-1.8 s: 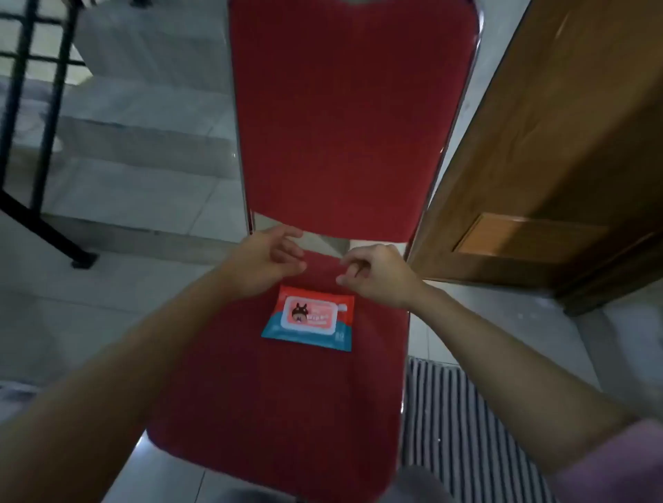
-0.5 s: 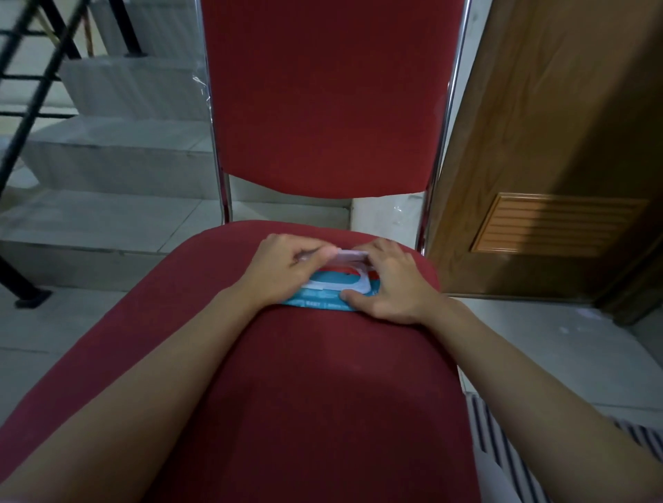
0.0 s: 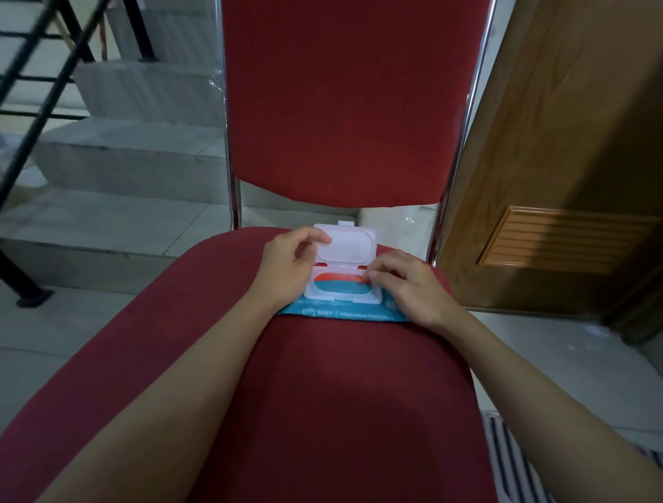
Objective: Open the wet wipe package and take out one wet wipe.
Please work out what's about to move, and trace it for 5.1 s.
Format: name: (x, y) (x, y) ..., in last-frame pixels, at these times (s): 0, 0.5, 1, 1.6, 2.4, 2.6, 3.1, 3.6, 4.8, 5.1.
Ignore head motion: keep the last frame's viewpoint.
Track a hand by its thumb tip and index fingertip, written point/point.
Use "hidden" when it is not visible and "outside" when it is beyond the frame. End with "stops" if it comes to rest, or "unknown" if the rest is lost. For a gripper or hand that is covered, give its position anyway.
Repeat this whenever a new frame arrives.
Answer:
red and teal wet wipe package with flip lid: (342, 290) (344, 290) (344, 291) (329, 288) (331, 287) (331, 288) (330, 289) (332, 290) (350, 290) (346, 285)
white wet wipe: hidden hidden hidden hidden hidden hidden (333, 275) (327, 270) (392, 261) (393, 263)
left hand: (311, 249)/(330, 245) (342, 271)/(350, 255) (348, 281)/(346, 260) (316, 278)/(333, 246) (316, 277)/(334, 245) (316, 276)/(332, 247) (317, 275)/(335, 246) (319, 275)/(334, 244) (365, 281)/(326, 242) (346, 245)/(321, 252)
right hand: (365, 277)/(364, 285) (361, 283)/(352, 279) (346, 257)/(344, 273) (335, 277)/(326, 278) (334, 268)/(335, 272) (335, 273)/(335, 277) (322, 276)/(327, 267) (325, 275)/(330, 268) (392, 238)/(381, 246) (391, 239)/(391, 254)

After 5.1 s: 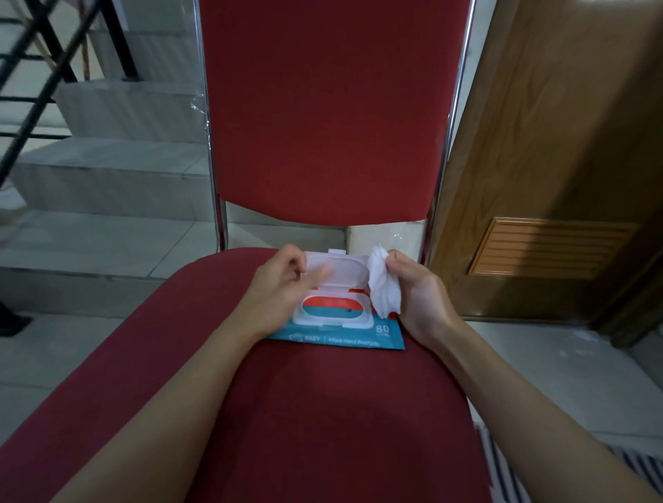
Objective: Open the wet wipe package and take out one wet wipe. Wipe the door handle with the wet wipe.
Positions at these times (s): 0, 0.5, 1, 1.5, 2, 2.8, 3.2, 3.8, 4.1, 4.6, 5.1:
red and teal wet wipe package with flip lid: (336, 313) (332, 316) (339, 298) hidden hidden hidden hidden hidden hidden hidden hidden
white wet wipe: (383, 282) (368, 309) (380, 280) outside hidden outside outside outside outside outside outside
left hand: (335, 268)/(310, 275) (333, 319)/(325, 302) (340, 305)/(337, 281) outside unknown
right hand: (380, 258)/(381, 273) (356, 286)/(363, 302) (386, 263)/(370, 258) outside unknown

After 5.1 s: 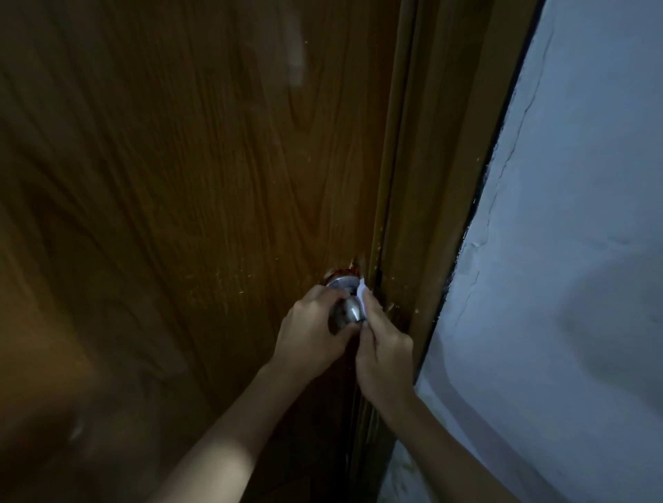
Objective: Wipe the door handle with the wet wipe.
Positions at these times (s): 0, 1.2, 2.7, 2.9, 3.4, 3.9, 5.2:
white wet wipe: (360, 296) (367, 302) (356, 287) (373, 300) (366, 331) (362, 338) (363, 296)
right hand: (365, 317)/(366, 284) (368, 317)/(361, 287) (359, 322)/(358, 285) (359, 326)/(367, 291) (354, 318)/(350, 312) (351, 329)/(346, 320) (363, 317)/(359, 283)

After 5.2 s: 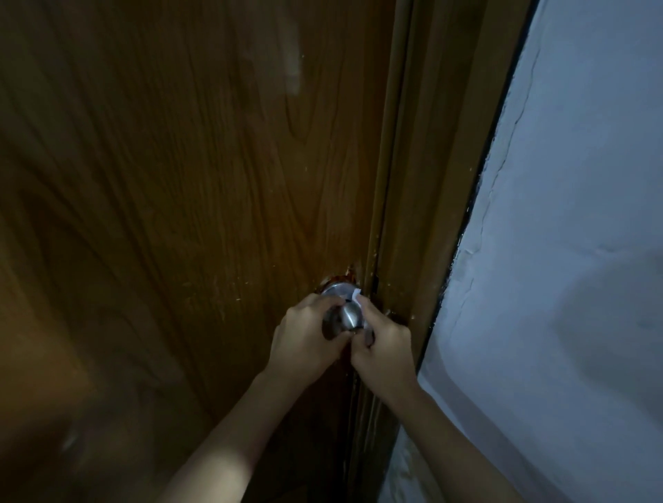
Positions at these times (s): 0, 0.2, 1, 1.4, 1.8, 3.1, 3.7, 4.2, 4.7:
white wet wipe: (359, 303) (348, 296) (377, 335) (330, 340) (346, 300) (360, 310) (355, 338) (347, 344) (360, 337)
left hand: (352, 327)/(345, 290) (352, 329)/(347, 290) (351, 332)/(345, 299) (339, 348)/(339, 312) (337, 312)/(341, 287) (355, 327)/(355, 306) (358, 337)/(362, 327) (353, 350)/(367, 333) (350, 324)/(333, 294)
right hand: (360, 323)/(356, 289) (359, 323)/(346, 291) (378, 332)/(386, 321) (349, 334)/(330, 321) (358, 334)/(356, 293) (369, 321)/(354, 299) (360, 327)/(359, 296) (349, 350)/(342, 336) (356, 336)/(346, 319)

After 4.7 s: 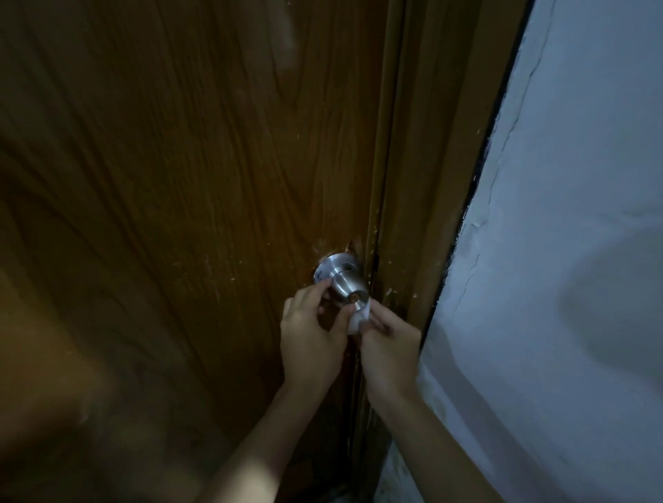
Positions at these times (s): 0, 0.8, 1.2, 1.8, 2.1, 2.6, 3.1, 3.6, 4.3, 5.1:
white wet wipe: (359, 316) (354, 322) (362, 305) (362, 302) (346, 289) (372, 299) (354, 264) (346, 262) (349, 260) (347, 257)
left hand: (350, 304)/(331, 273) (350, 308)/(335, 275) (351, 308)/(335, 275) (352, 311)/(337, 277) (349, 309)/(334, 277) (352, 314)/(332, 280) (348, 300)/(308, 258) (338, 293)/(310, 254) (338, 290)/(312, 252) (344, 300)/(309, 257)
right hand: (356, 316)/(345, 298) (346, 320)/(340, 291) (362, 322)/(361, 287) (364, 315)/(361, 285) (355, 312)/(359, 287) (382, 308)/(382, 287) (347, 283)/(353, 258) (330, 280)/(344, 255) (332, 283)/(347, 249) (338, 277)/(342, 247)

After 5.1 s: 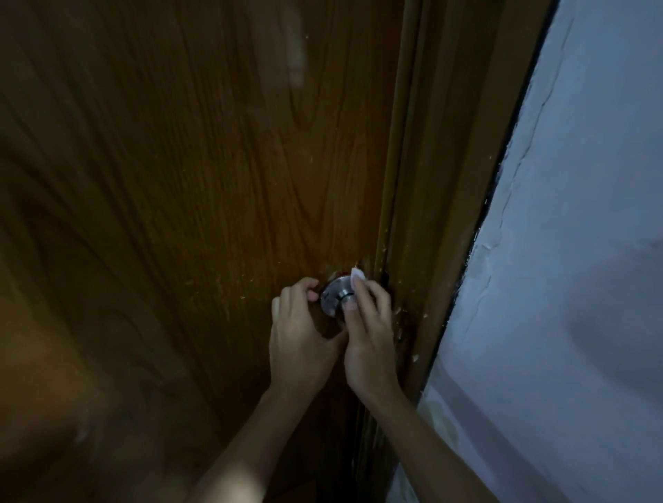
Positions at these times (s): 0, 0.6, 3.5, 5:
white wet wipe: (357, 277) (364, 278) (336, 288) (323, 319)
left hand: (354, 320)/(319, 276) (353, 318)/(319, 276) (314, 325)/(341, 299) (295, 378)/(321, 341)
right hand: (348, 297)/(352, 266) (352, 296)/(358, 273) (345, 310)/(350, 284) (338, 334)/(354, 287)

